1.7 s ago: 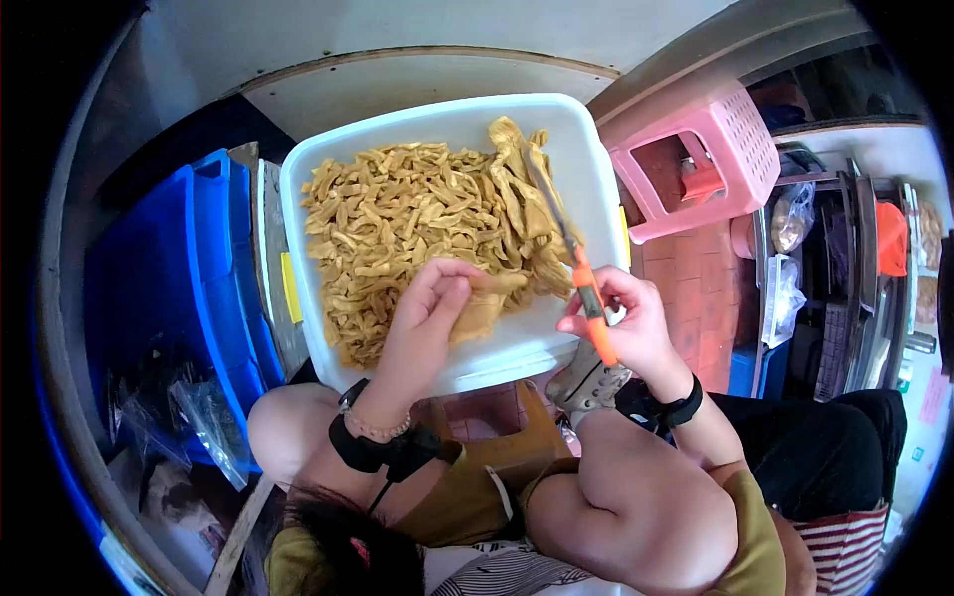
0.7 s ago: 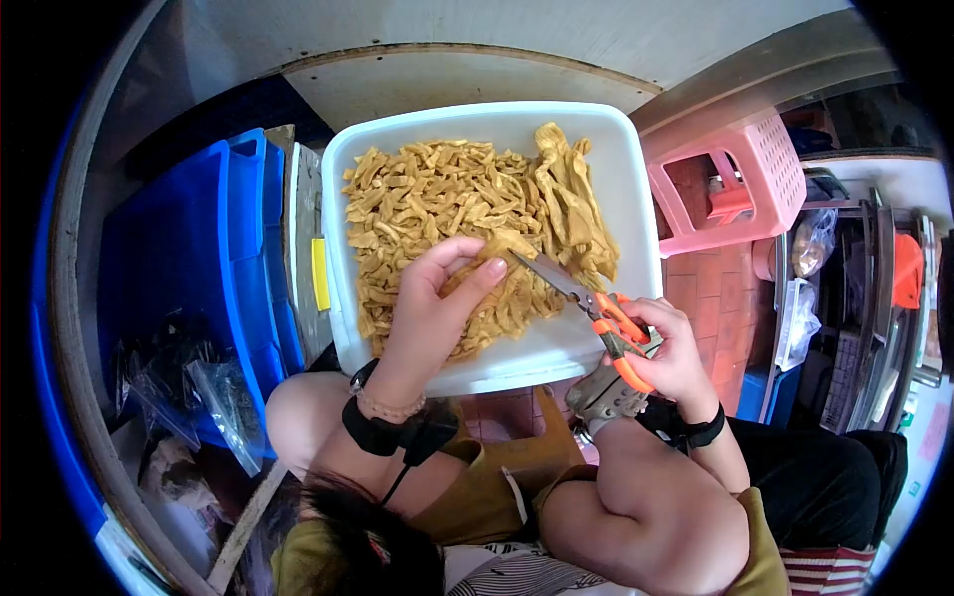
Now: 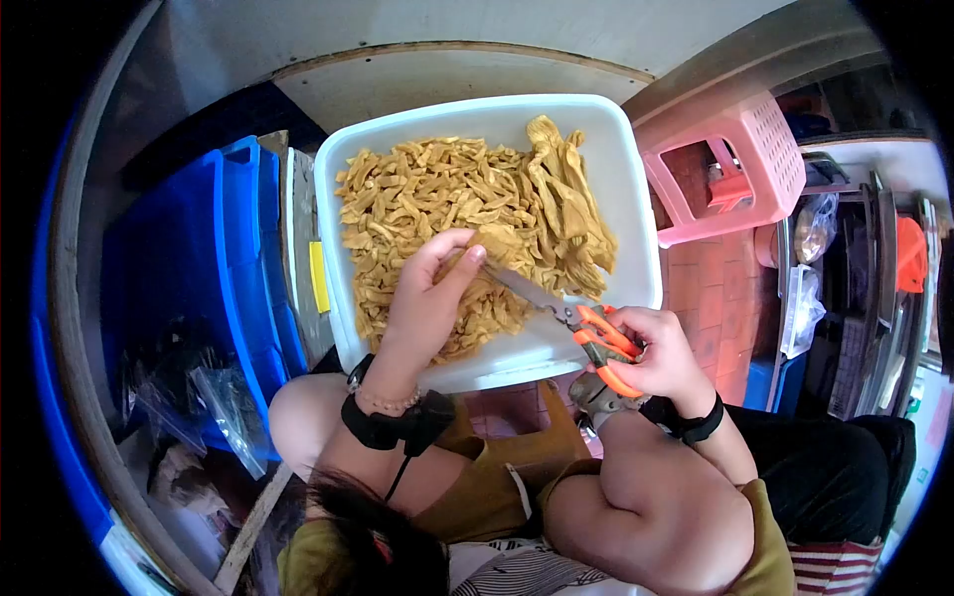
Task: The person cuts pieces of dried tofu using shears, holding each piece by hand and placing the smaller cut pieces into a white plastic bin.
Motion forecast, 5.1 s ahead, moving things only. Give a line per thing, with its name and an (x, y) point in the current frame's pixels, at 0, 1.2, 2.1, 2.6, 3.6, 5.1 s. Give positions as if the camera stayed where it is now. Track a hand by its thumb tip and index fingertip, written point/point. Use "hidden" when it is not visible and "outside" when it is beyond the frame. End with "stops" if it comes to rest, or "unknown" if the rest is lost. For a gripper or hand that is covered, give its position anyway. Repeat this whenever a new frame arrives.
flat piece of dried tofu: (490, 249) (476, 262) (490, 288) (490, 292) (492, 274) (478, 268)
left hand: (480, 245)/(481, 239) (496, 256)/(491, 257) (514, 289)/(508, 286) (516, 288)/(519, 281) (508, 264)/(508, 263) (507, 263)/(498, 261)
right hand: (605, 359)/(616, 330) (593, 361)/(601, 339) (588, 374)/(610, 340) (589, 381)/(618, 342) (594, 375)/(620, 329) (584, 364)/(616, 341)

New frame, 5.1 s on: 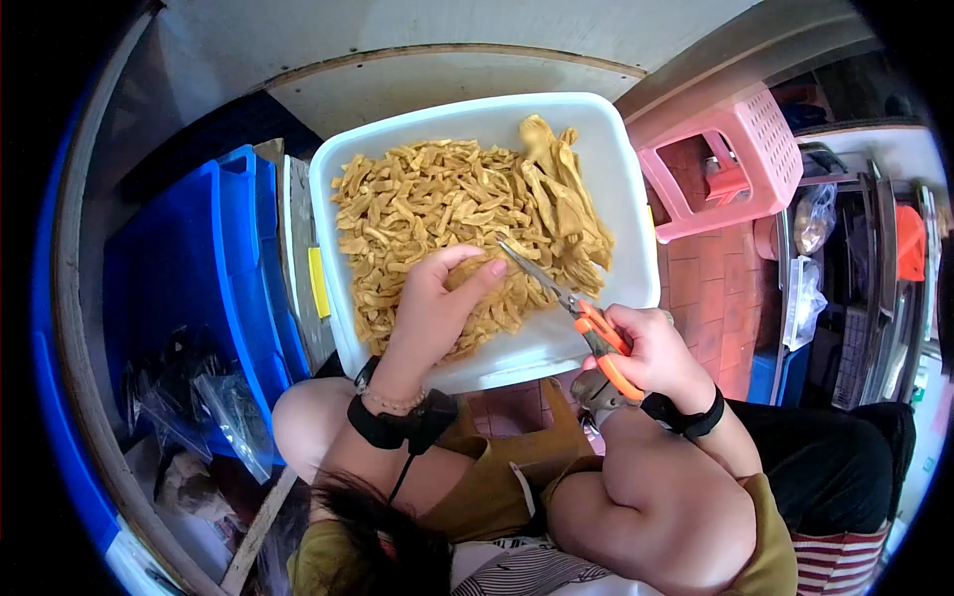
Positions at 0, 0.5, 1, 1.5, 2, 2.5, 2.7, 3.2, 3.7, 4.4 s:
orange-handled shears: (575, 307) (569, 311) (579, 305) (567, 305) (554, 304) (553, 302) (556, 300) (568, 293) (573, 301) (566, 307)
flat piece of dried tofu: (473, 270) (491, 294) (467, 259) (486, 283) (462, 265) (472, 269) (473, 264) (479, 280) (477, 267) (487, 285)
left hand: (501, 263)/(492, 262) (515, 285)/(511, 277) (471, 234)/(471, 230) (516, 277)/(520, 262) (482, 252)/(483, 245) (493, 264)/(484, 254) (494, 255)/(483, 244) (505, 278)/(496, 266) (489, 260)/(492, 239) (506, 278)/(515, 270)
right hand: (582, 362)/(613, 338) (580, 364)/(609, 336) (584, 362)/(616, 333) (570, 368)/(597, 317) (562, 367)/(604, 336) (561, 365)/(601, 340) (572, 355)/(599, 337) (572, 351)/(609, 336) (579, 361)/(617, 330) (573, 365)/(613, 327)

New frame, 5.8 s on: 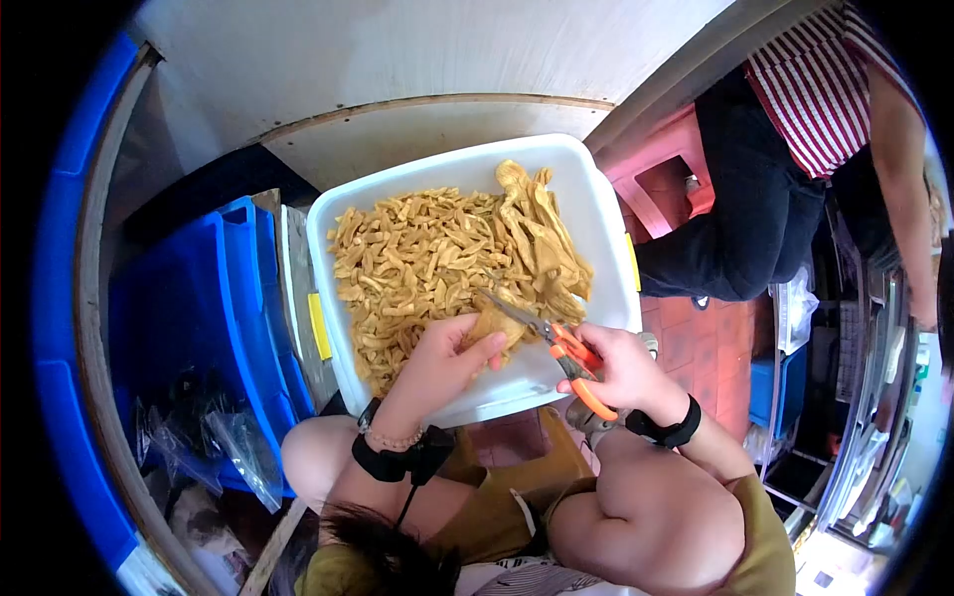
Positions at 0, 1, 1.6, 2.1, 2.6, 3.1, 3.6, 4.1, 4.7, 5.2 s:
flat piece of dried tofu: (496, 325) (480, 316) (502, 333) (488, 317) (454, 290) (469, 306) (467, 310) (494, 334) (464, 307) (452, 293)
left hand: (504, 331)/(500, 351) (491, 319)/(491, 335) (506, 341)/(499, 357) (492, 325)/(488, 343) (462, 293)/(472, 293) (483, 306)/(489, 306) (485, 310)/(488, 317) (509, 332)/(510, 339) (475, 313)/(479, 315) (454, 295)/(467, 296)

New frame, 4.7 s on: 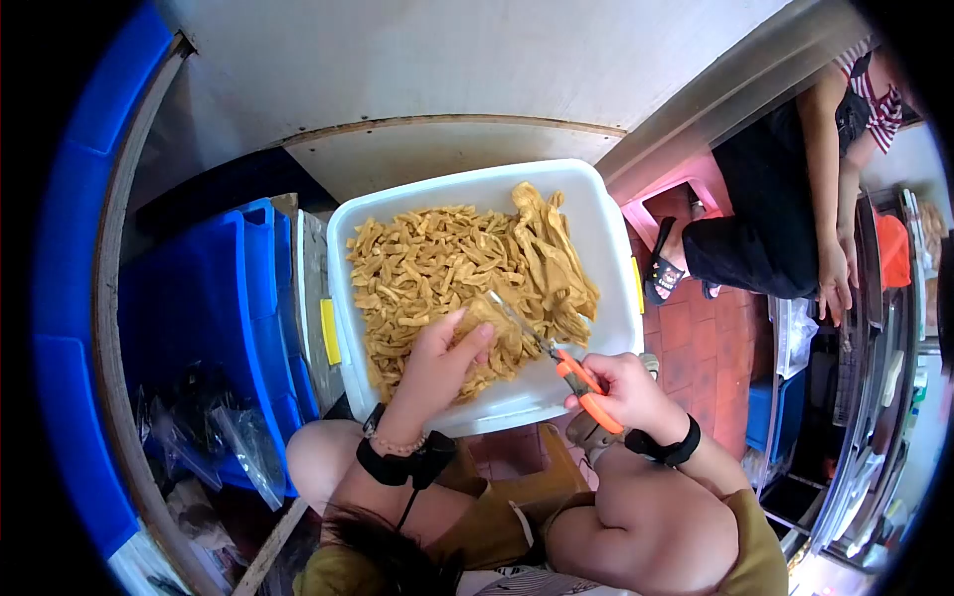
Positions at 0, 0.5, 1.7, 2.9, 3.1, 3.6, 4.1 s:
flat piece of dried tofu: (480, 320) (470, 307) (488, 342) (493, 326) (479, 314) (492, 330) (476, 320)
left hand: (490, 327)/(493, 329) (472, 308)/(483, 310) (500, 348)/(494, 359) (505, 326)/(511, 318) (493, 318)/(499, 304) (500, 330)/(509, 321) (490, 324)/(492, 332)
right hand: (564, 403)/(595, 385) (562, 409)/(594, 383) (557, 410)/(593, 383) (558, 404)/(586, 371) (560, 404)/(596, 377) (555, 407)/(594, 377) (553, 402)/(580, 396)

